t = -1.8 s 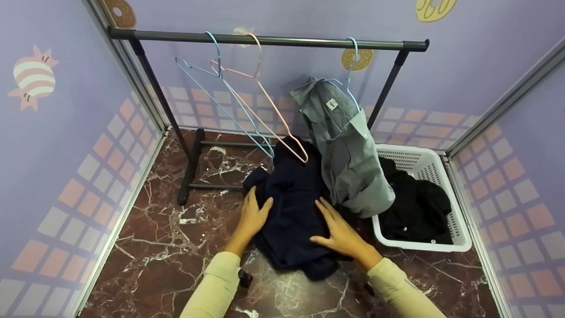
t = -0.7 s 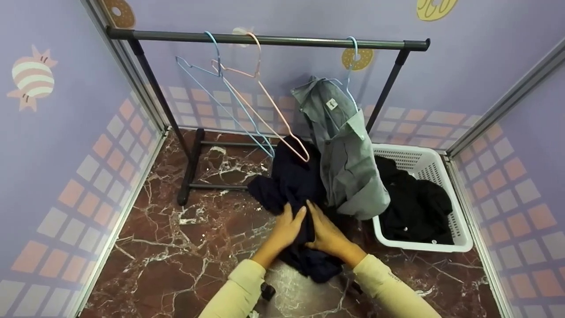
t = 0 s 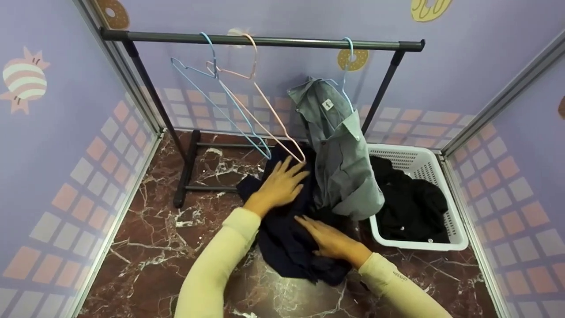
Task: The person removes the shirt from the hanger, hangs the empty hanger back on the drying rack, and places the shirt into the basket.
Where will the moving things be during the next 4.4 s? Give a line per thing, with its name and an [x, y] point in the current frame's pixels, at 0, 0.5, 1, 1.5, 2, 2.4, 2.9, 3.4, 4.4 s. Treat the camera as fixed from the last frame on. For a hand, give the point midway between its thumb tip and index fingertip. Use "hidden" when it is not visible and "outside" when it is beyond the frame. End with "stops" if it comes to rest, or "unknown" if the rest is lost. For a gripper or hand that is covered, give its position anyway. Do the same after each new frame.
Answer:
navy blue shirt: [290, 216] [290, 220] [284, 222] [283, 225] [284, 228] [288, 230] [299, 234] [302, 231] [324, 198]
left hand: [303, 175] [303, 187] [277, 192] [261, 198] [258, 198] [265, 198] [288, 196] [294, 190] [316, 168]
right hand: [302, 231] [305, 230] [314, 222] [318, 220] [321, 215] [326, 209] [309, 205] [308, 198] [333, 174]

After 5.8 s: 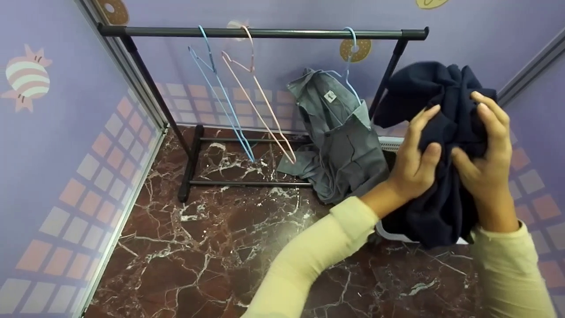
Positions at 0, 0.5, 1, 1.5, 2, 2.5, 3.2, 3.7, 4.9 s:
navy blue shirt: [443, 146] [426, 179] [417, 199] [417, 215] [414, 193] [405, 190] [410, 188] [406, 188] hidden
left hand: [434, 122] [424, 133] [406, 159] [402, 158] [363, 157] [312, 174] [294, 188] [287, 189] [278, 186]
right hand: [460, 125] [436, 131] [423, 153] [399, 176] [375, 204] [393, 191] [374, 195] [390, 177] unknown

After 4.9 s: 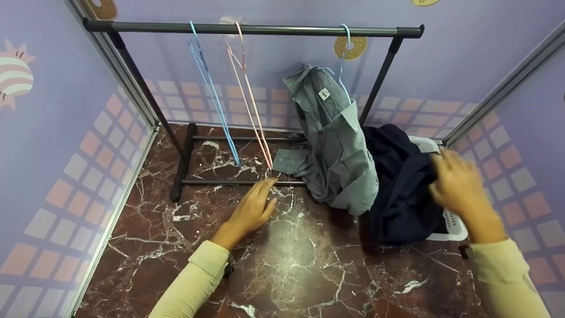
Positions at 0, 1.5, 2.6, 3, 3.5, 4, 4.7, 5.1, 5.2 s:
left hand: [273, 185] [274, 189] [270, 194] [268, 195] [266, 194] stops

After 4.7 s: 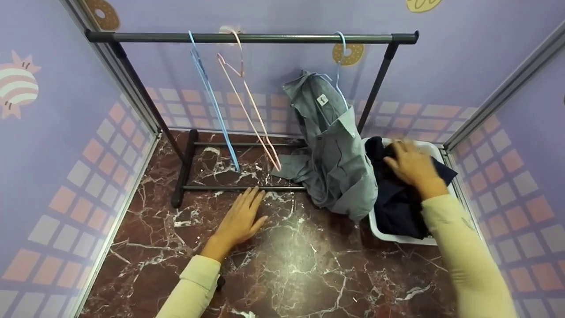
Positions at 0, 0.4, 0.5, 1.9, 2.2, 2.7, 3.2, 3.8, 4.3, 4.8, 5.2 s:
left hand: [262, 200] [262, 200] [262, 200] [260, 198] [260, 197] [266, 196] [280, 191] [280, 146] [280, 122] [284, 119] [282, 109]
right hand: [385, 145] [406, 161] [403, 163] [377, 193] [377, 187] [383, 163] [380, 142] [365, 113] [342, 112] [346, 117] [347, 115]

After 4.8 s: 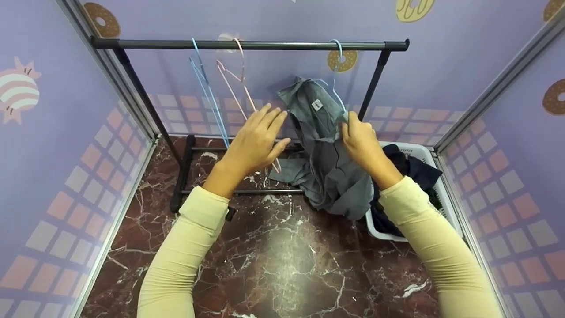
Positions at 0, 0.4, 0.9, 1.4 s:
grey-green shirt: [328, 152] [327, 148] [327, 157] [333, 169]
light blue hanger: [335, 92] [334, 88] [334, 105] [339, 130]
left hand: [284, 122] [282, 112] [274, 99] [282, 108]
right hand: [343, 120] [344, 118] [350, 133] [360, 152]

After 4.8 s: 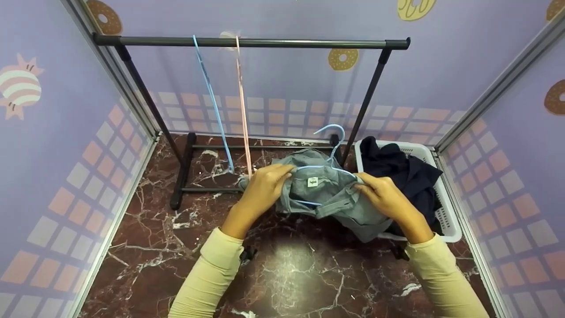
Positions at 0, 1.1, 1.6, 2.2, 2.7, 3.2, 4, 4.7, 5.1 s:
grey-green shirt: [328, 193] [317, 196] [313, 194] [310, 193] [302, 190] [305, 190] stops
light blue hanger: [328, 170] [313, 172] [306, 168] [296, 163] [285, 159] [288, 158] [288, 157] [282, 158] [282, 157]
left hand: [292, 167] [301, 164] [292, 162] [280, 156] [268, 152] stops
right hand: [349, 180] [333, 178] [340, 178] [347, 177] [352, 170] [345, 174] [352, 178] [359, 174] [355, 170]

